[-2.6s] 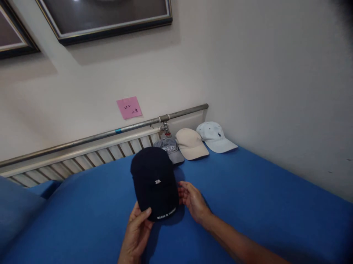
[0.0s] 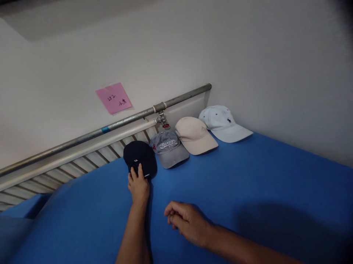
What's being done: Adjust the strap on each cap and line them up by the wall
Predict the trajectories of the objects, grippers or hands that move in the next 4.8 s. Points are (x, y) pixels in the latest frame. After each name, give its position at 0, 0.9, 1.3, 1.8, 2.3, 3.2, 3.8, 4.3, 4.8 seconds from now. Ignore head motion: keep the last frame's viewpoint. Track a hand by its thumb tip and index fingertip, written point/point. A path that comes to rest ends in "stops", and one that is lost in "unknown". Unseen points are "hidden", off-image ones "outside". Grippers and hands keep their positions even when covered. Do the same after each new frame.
white CK baseball cap: hidden hidden hidden hidden hidden (169, 262) (169, 247) (164, 254) outside
left hand: (143, 177)/(139, 164) (149, 174)/(136, 167) (149, 176)/(134, 171) (145, 225)/(132, 209) outside (114, 237)/(124, 220) (112, 216)/(120, 208) outside/(138, 238) outside
right hand: (172, 219)/(166, 219) (173, 219)/(165, 221) (171, 217)/(166, 220) (168, 221)/(165, 218) (178, 233)/(175, 231) (203, 191)/(190, 202) (195, 215)/(182, 192) (197, 211)/(193, 209) outside

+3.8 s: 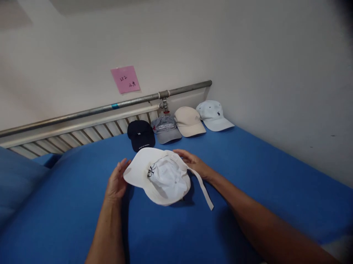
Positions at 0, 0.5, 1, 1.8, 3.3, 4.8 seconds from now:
white CK baseball cap: (160, 176) (157, 177) (155, 180) (157, 188) (162, 189) (163, 187)
left hand: (122, 162)/(128, 159) (135, 180)/(141, 170) (139, 184)/(140, 184) (153, 189)/(155, 187) (157, 187)/(156, 186) (158, 186)/(157, 186)
right hand: (179, 164)/(173, 152) (181, 164)/(178, 163) (178, 183)/(170, 187) (172, 172)/(170, 169) (169, 181)/(169, 179) (169, 186)/(169, 186)

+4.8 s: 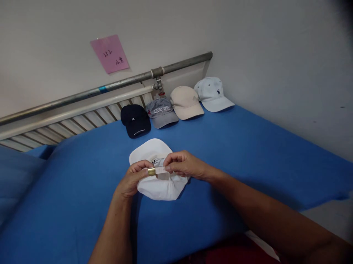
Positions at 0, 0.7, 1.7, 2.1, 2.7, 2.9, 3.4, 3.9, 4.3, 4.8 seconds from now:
left hand: (153, 170)/(153, 170) (153, 169)/(153, 166) (154, 172)/(155, 166) (155, 174)/(155, 166) (154, 175)/(154, 169) (136, 169)/(147, 172) (156, 179)/(152, 181) (160, 179)/(156, 181) (161, 181)/(156, 183) (160, 184)/(156, 186)
right hand: (165, 169)/(165, 169) (165, 169)/(164, 170) (165, 170)/(163, 165) (167, 175)/(162, 167) (166, 175)/(164, 168) (166, 173)/(165, 168) (168, 177)/(165, 170) (165, 176)/(164, 173) (163, 185)/(167, 184) (163, 185)/(170, 186)

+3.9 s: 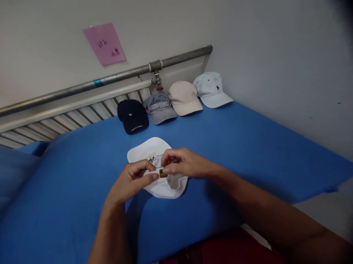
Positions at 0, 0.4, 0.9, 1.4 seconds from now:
right hand: (163, 172)/(162, 169) (162, 180)/(165, 180) (161, 181)/(169, 182) (161, 177)/(172, 179)

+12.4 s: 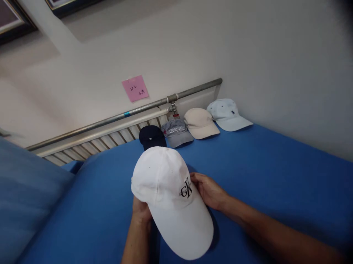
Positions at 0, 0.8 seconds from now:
white CK baseball cap: (170, 197) (184, 163)
right hand: (190, 180)/(188, 178) (204, 159)/(202, 158)

